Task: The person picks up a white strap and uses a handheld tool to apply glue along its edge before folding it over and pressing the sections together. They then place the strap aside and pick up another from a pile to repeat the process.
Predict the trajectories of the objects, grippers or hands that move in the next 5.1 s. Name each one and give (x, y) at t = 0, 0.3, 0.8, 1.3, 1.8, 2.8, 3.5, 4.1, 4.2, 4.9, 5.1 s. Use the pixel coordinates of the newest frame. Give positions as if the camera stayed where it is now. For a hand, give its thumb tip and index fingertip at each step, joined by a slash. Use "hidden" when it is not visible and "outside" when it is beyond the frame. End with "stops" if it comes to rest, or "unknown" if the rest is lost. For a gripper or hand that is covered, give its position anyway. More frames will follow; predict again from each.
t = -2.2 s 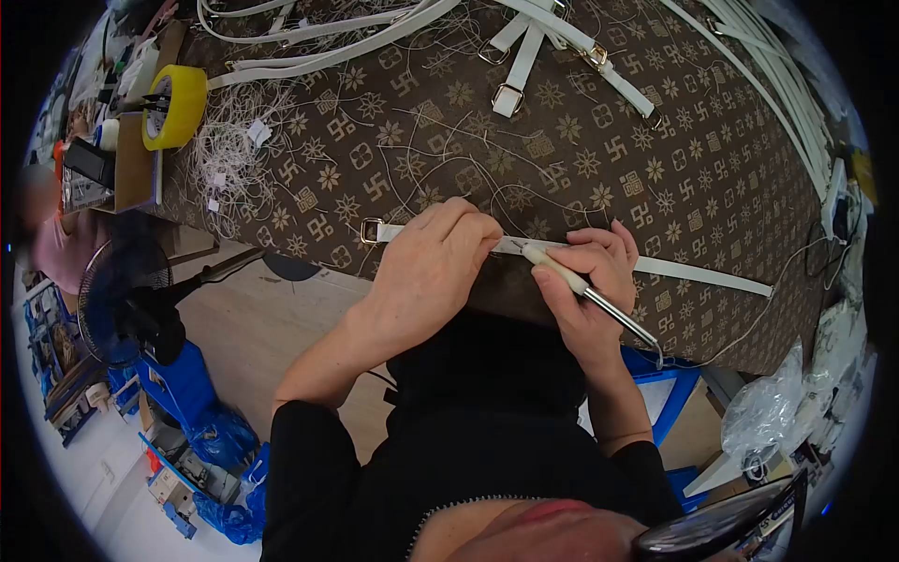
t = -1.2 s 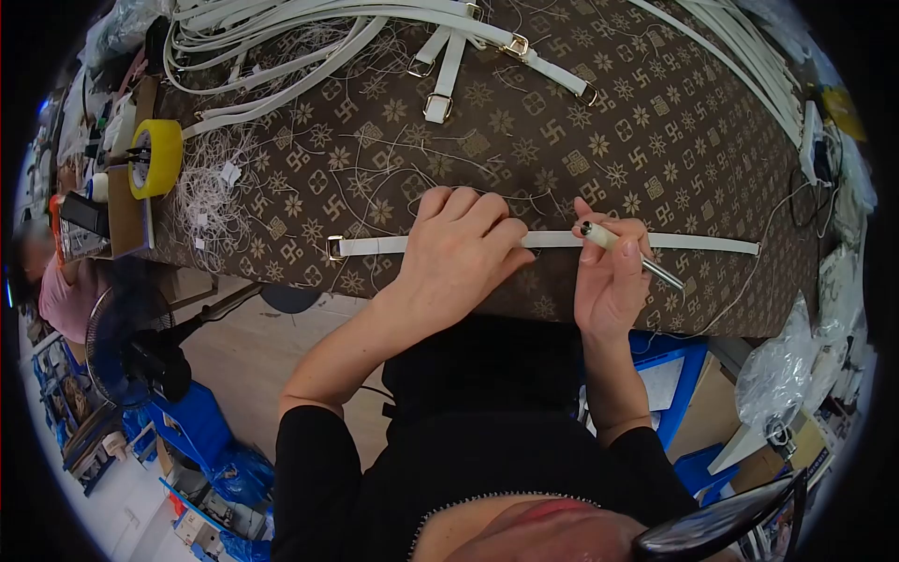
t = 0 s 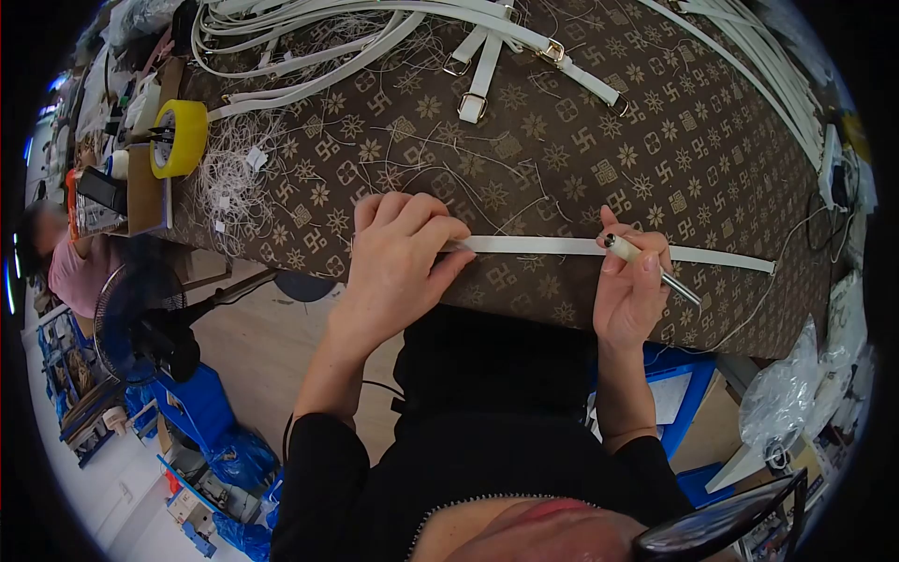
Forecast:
pen-like metal tool with cream grip: (652, 267) (655, 268) (660, 282) (703, 313) (747, 342) (753, 326) (756, 320) (745, 330) (732, 316) (747, 342) (761, 336)
white strap with metal buckles: (562, 246) (565, 251) (560, 261) (649, 257) (816, 231) (776, 100) (793, 132) stops
white strap with metal buckles: hidden hidden hidden hidden hidden hidden (273, 25) (347, 25) (405, 115) (527, 258) (570, 250)
left hand: (461, 252)/(460, 232) (464, 254)/(458, 251) (455, 267)/(461, 268) (439, 239)/(433, 226) (675, 109)/(661, 82) (712, 103)/(705, 51) (429, 5)/outside (521, 102)/(546, 88) (557, 203)/(586, 198) (432, 211)/(460, 176) (399, 228)/(439, 185)
right hand: (650, 254)/(626, 246) (653, 255)/(628, 247) (667, 276)/(632, 266) (697, 293)/(677, 271) (751, 318)/(739, 301) (756, 304)/(749, 296) (765, 311)/(760, 284) (757, 315)/(760, 255) (739, 282)/(738, 227) (746, 299)/(750, 279) (764, 295)/(769, 281)

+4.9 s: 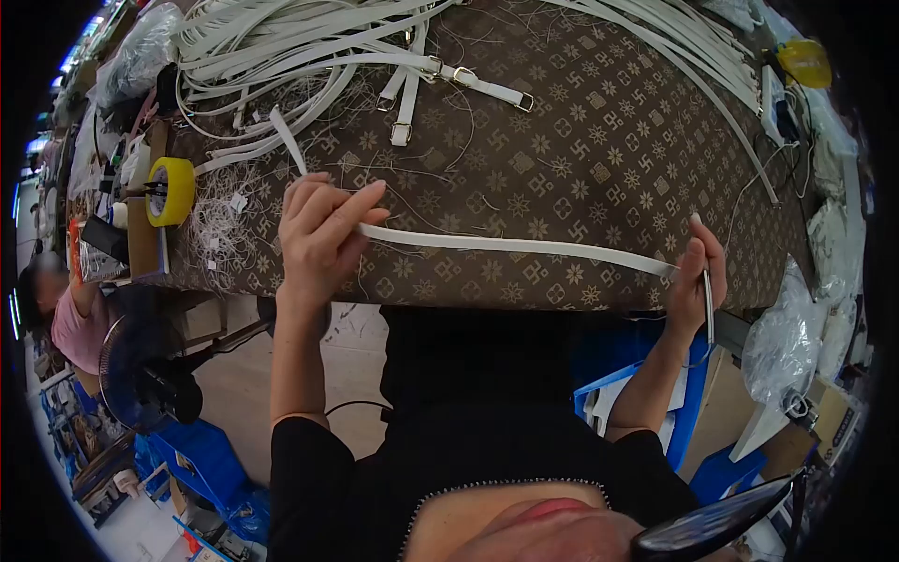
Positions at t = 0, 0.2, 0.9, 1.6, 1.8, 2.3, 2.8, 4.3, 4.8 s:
pen-like metal tool with cream grip: (705, 281) (724, 274) (616, 259) (582, 283) (554, 293) (543, 286) (638, 249) (583, 305) (584, 297)
white strap with metal buckles: (457, 242) (495, 230) (539, 256) (539, 266) (536, 267) (529, 266) (549, 263) (553, 265) (561, 266)
left hand: (374, 218)/(386, 183) (351, 236)/(373, 194) (476, 279)/(483, 215) (457, 293)/(469, 231) (464, 295)/(478, 230) (463, 297)/(476, 230) (453, 292)/(469, 237) (490, 308)/(516, 284) (480, 294)/(485, 285)
right hand: (690, 240)/(691, 221) (714, 234)/(717, 221) (590, 221)/(594, 200) (534, 287)/(529, 255) (512, 285)/(501, 260) (515, 278)/(489, 249) (588, 244)/(609, 209) (537, 290)/(542, 287) (540, 279)/(538, 273)

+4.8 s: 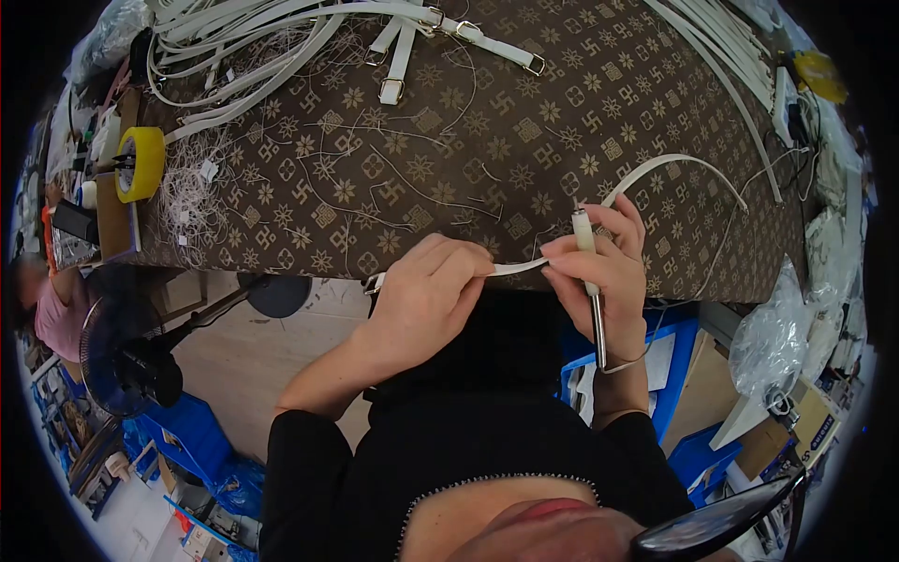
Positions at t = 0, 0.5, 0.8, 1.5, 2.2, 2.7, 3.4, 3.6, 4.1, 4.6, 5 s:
pen-like metal tool with cream grip: (593, 287) (591, 287) (593, 286) (590, 271) (566, 234) (563, 240) (554, 241) (560, 235) (654, 214) (637, 197) (635, 216)
white strap with metal buckles: (569, 250) (567, 256) (570, 256) (568, 271) (572, 273) (572, 270) (570, 265) (569, 264) (564, 239) (553, 217) (549, 216)
left hand: (476, 274)/(483, 267) (464, 278)/(461, 288) (464, 278)/(458, 290) (472, 304)/(474, 305) (476, 307)/(474, 308) (482, 294)/(480, 312) (472, 303)/(470, 308) (470, 307)/(467, 312) (444, 271)/(445, 273) (496, 255)/(498, 209) (471, 234)/(476, 221)
right hand: (545, 262)/(544, 257) (542, 269)/(549, 266) (543, 268)/(554, 262) (541, 269)/(541, 237) (508, 262)/(508, 232) (505, 252)/(516, 226) (498, 238)/(513, 228) (501, 232)/(516, 219) (624, 187)/(611, 166) (629, 170)/(593, 148) (650, 204)/(588, 170)

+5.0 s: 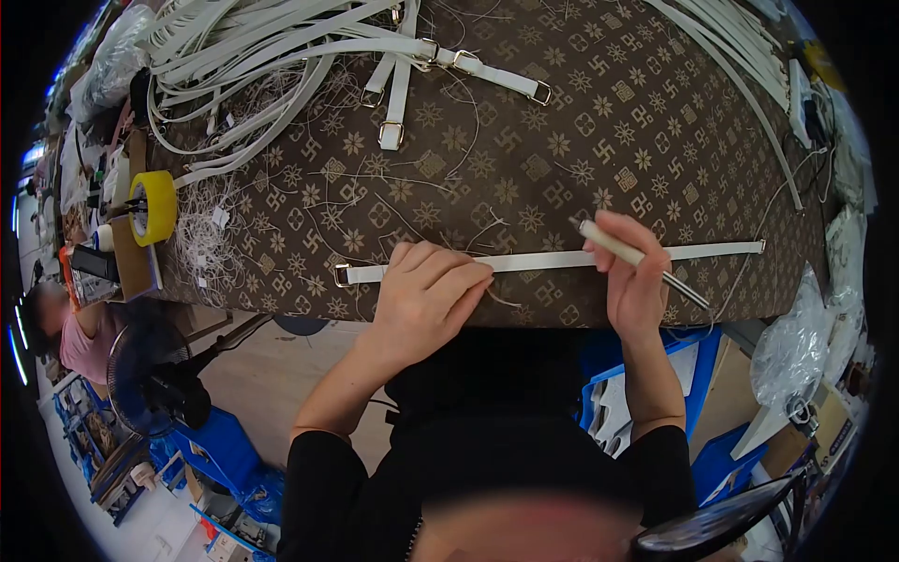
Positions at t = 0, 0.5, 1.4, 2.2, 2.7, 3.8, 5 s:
pen-like metal tool with cream grip: (646, 264) (614, 275) (565, 283) (562, 263) (556, 275) (616, 240) (597, 293)
white strap with metal buckles: (559, 260) (550, 257) (545, 287) (550, 293) (557, 293) (554, 270) (549, 266)
left hand: (481, 280)/(484, 270) (470, 283)/(477, 269) (464, 303)/(468, 296) (475, 309)/(472, 295) (467, 311)/(457, 294) (489, 319)/(476, 288) (472, 286)/(475, 280)
right hand: (661, 252)/(599, 213) (557, 275)/(559, 247) (519, 305)/(498, 259) (506, 273)/(493, 235) (507, 271)/(495, 249) (602, 222)/(561, 181) (537, 289)/(544, 268)

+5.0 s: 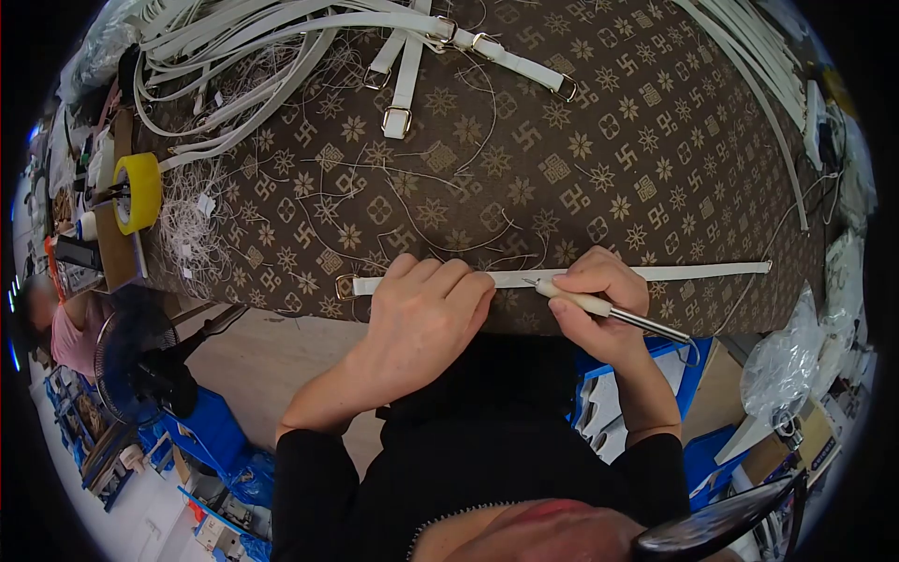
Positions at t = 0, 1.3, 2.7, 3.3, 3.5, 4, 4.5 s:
pen-like metal tool with cream grip: (611, 311) (589, 316) (588, 316) (589, 314) (589, 314) (589, 313) (605, 311)
left hand: (477, 292)/(482, 287) (484, 288)/(485, 279) (487, 287)/(485, 277) (484, 286)/(476, 279) (483, 286)/(476, 281) (480, 287)/(474, 280) (458, 286)/(458, 264)
right hand: (547, 301)/(557, 280) (534, 297)/(539, 288) (532, 297)/(538, 289) (533, 298)/(540, 288) (532, 298)/(538, 289) (530, 297)/(538, 287) (542, 296)/(550, 283)

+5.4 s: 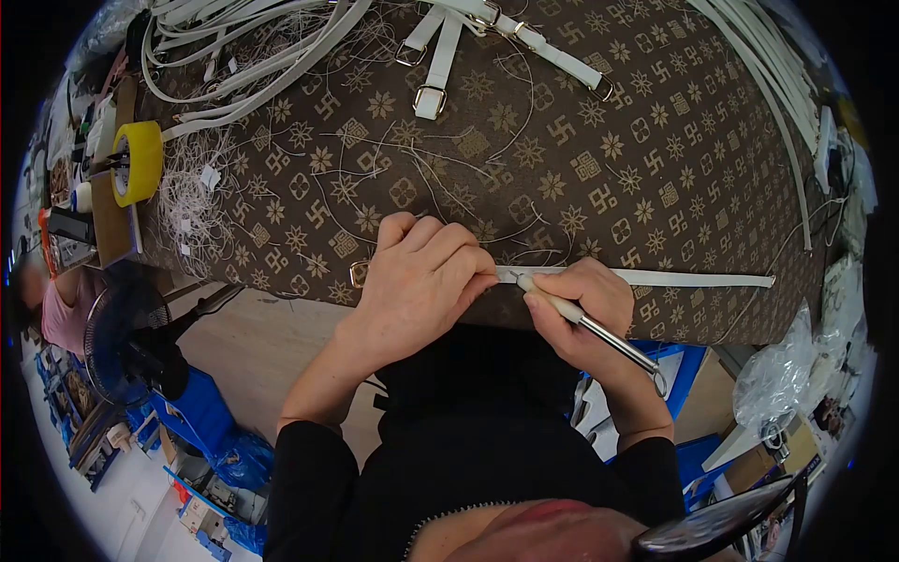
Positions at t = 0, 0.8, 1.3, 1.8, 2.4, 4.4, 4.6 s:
pen-like metal tool with cream grip: (586, 320) (585, 319) (607, 317) (629, 314) (643, 288) hidden (589, 303)
white strap with metal buckles: (567, 277) (567, 277) (567, 276) (568, 276) (574, 252) (563, 251) (563, 251)
left hand: (485, 281)/(484, 271) (486, 280)/(484, 270) (485, 279)/(483, 268) (479, 287)/(486, 266) (486, 274)/(492, 241) (489, 260)/(496, 250) (489, 261)/(496, 250)

